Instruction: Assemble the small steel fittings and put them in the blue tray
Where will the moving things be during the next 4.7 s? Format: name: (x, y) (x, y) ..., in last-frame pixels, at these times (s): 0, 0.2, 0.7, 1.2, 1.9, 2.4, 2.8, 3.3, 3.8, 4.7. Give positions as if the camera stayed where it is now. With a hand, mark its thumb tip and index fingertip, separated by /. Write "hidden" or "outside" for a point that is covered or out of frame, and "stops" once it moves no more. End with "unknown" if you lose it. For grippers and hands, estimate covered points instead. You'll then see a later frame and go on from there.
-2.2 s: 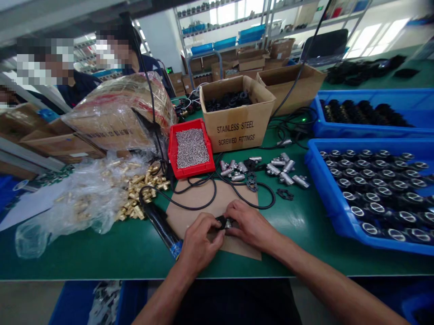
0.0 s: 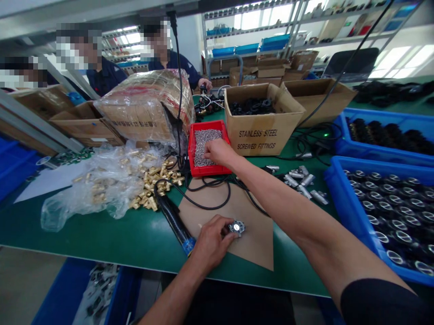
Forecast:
right hand: (204, 157)/(207, 156) (215, 173)/(213, 173) (240, 226)/(240, 230) (236, 224)/(240, 224) (204, 155)/(205, 151) (209, 154)/(205, 156) (238, 197)/(232, 197) (240, 216)/(236, 216) (232, 223)/(235, 221) (207, 156)/(206, 154)

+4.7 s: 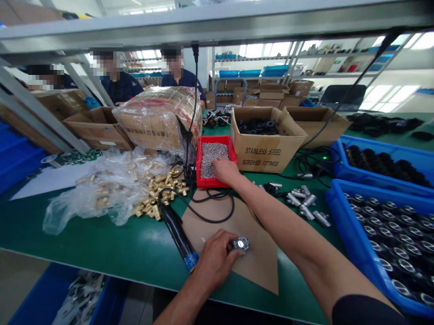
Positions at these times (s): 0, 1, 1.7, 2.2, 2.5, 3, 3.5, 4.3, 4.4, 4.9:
black electric screwdriver with blue collar: (178, 235) (178, 235) (178, 235) (178, 235) (178, 235) (178, 235) (182, 239) (215, 218) (214, 218) (216, 224)
left hand: (239, 252)/(241, 241) (240, 251)/(241, 241) (238, 251)/(240, 243) (238, 250)/(241, 241) (240, 250)/(243, 239) (239, 250)/(242, 241) (187, 227)/(169, 212) (241, 220)/(231, 202) (241, 221)/(232, 204) (244, 225)/(237, 209)
right hand: (214, 169)/(213, 166) (238, 211)/(234, 210) (240, 246)/(236, 239) (239, 244)/(233, 236) (242, 249)/(233, 236) (243, 256)/(236, 236) (240, 256)/(237, 241) stops

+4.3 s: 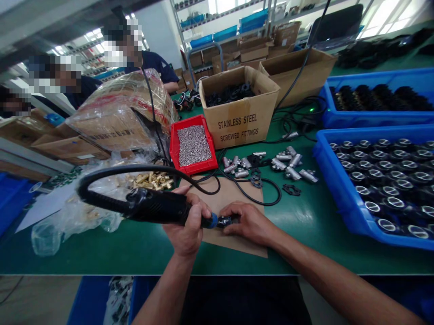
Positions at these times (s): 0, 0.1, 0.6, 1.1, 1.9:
black electric screwdriver with blue collar: (170, 209) (170, 208) (171, 214) (174, 218) (174, 206)
left hand: (198, 204)/(186, 188) (200, 205)/(188, 189) (203, 208)/(192, 193) (208, 208)/(199, 197) (208, 201)/(198, 188)

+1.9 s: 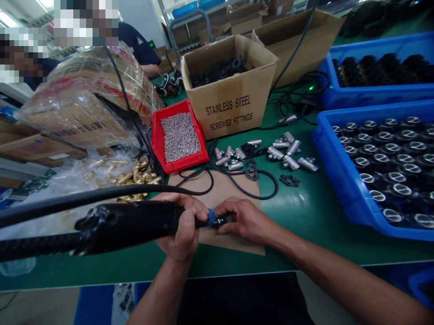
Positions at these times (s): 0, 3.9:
black electric screwdriver with blue collar: (146, 224) (159, 236)
left hand: (192, 210)/(178, 197) (159, 229)/(145, 216)
right hand: (219, 234)/(214, 218) (298, 186)/(292, 180)

